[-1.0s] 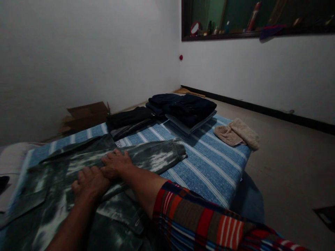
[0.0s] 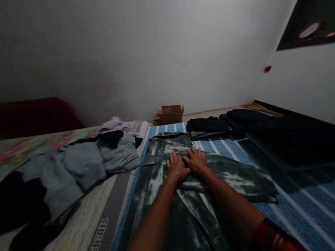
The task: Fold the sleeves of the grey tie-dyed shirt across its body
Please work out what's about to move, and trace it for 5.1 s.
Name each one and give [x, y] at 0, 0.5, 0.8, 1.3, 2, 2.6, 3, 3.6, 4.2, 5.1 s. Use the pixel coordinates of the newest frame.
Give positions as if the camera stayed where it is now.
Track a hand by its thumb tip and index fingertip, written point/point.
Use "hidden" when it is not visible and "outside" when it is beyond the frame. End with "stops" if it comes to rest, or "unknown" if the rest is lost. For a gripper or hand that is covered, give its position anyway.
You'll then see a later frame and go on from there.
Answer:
grey tie-dyed shirt: [175, 185] [174, 180] [172, 178] [172, 177] [172, 176] [173, 177] [171, 177] [172, 181] [172, 180] [170, 177]
left hand: [188, 169]/[180, 156] [155, 149]/[158, 147] [151, 149]/[155, 145] [151, 151]/[155, 147] [156, 151]/[158, 145] [160, 149]/[159, 145] [155, 147]/[158, 145] [160, 150]/[159, 145] [160, 150]/[159, 144] [157, 151]/[158, 146]
right hand: [184, 157]/[187, 150] [161, 155]/[159, 150] [152, 156]/[152, 152] [152, 158]/[156, 150] [153, 157]/[158, 148] [153, 157]/[160, 146] stops

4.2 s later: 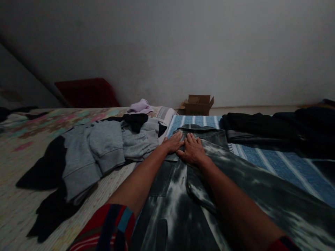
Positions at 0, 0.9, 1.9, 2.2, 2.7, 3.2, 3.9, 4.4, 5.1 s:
grey tie-dyed shirt: [194, 181] [190, 176] [191, 178] [192, 178] [192, 177] [193, 177] [194, 175] [197, 175] [197, 176]

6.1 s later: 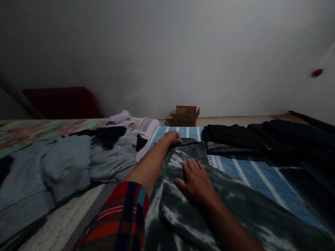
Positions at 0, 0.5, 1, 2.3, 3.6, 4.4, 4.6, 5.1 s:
grey tie-dyed shirt: [180, 197] [181, 195] [183, 191] [184, 189] [180, 196] [181, 193] stops
left hand: [181, 142]/[178, 142] [177, 143]/[178, 142] [176, 143]/[178, 142] [167, 140]/[168, 139] [189, 151]/[189, 150] stops
right hand: [176, 179]/[183, 164] [181, 154]/[185, 155] [182, 144]/[181, 143] [192, 139]/[191, 138] [199, 168]/[197, 171] [199, 151]/[197, 152] [200, 150]/[200, 149] [195, 152]/[195, 155]

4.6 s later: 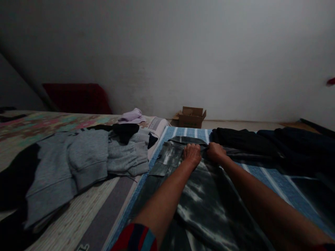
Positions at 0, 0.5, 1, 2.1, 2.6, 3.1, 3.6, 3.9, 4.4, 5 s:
grey tie-dyed shirt: [188, 192] [187, 190] [192, 193] [192, 198] [193, 198] [193, 199] [194, 206] [193, 204] [188, 204] [189, 201]
left hand: [197, 152]/[199, 151] [197, 151]/[198, 150] [201, 151]/[202, 153] [203, 158]/[204, 159] [204, 159]/[205, 159] [205, 161]/[206, 158] [204, 176]/[204, 171] [204, 178]/[204, 170] [206, 174]/[206, 162] [207, 176]/[202, 158]
right hand: [208, 151]/[209, 150] [205, 153]/[204, 156] [205, 156]/[205, 155] [205, 157]/[206, 158] [205, 160]/[208, 159] [206, 164]/[209, 163] [205, 165]/[209, 164] [205, 166]/[208, 163] [204, 164]/[206, 163] [203, 165]/[205, 163]

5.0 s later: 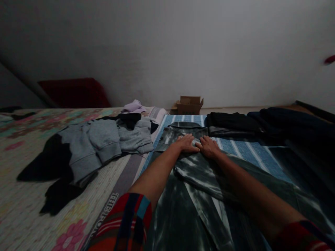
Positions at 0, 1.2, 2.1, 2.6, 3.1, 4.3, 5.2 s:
grey tie-dyed shirt: [186, 171] [185, 169] [185, 168] [186, 169] [185, 169] [182, 168] [178, 167]
right hand: [196, 144]/[199, 143] [196, 140]/[197, 136] [202, 130]/[203, 128] [200, 128]/[201, 125] [203, 128]/[202, 126] [171, 131]/[175, 131] [166, 139]/[165, 139]

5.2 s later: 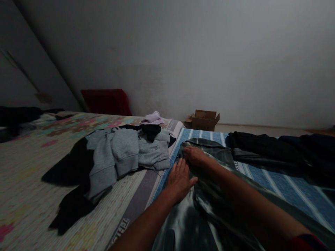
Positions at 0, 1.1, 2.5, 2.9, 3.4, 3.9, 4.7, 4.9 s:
grey tie-dyed shirt: [198, 191] [208, 200] [212, 206] [211, 211] [209, 209] [208, 211] [203, 207] [204, 207]
left hand: [196, 177]/[188, 163] [214, 178]/[206, 165] [242, 211]/[222, 184] [246, 215]/[219, 184] [247, 216]/[218, 184] [239, 218]/[216, 188] [234, 221]/[211, 188] [234, 220]/[212, 189]
right hand: [186, 154]/[183, 153] [257, 230]/[257, 206] outside outside/[255, 223] outside [232, 202]/[230, 185] [211, 184]/[213, 169] [211, 180]/[215, 167]

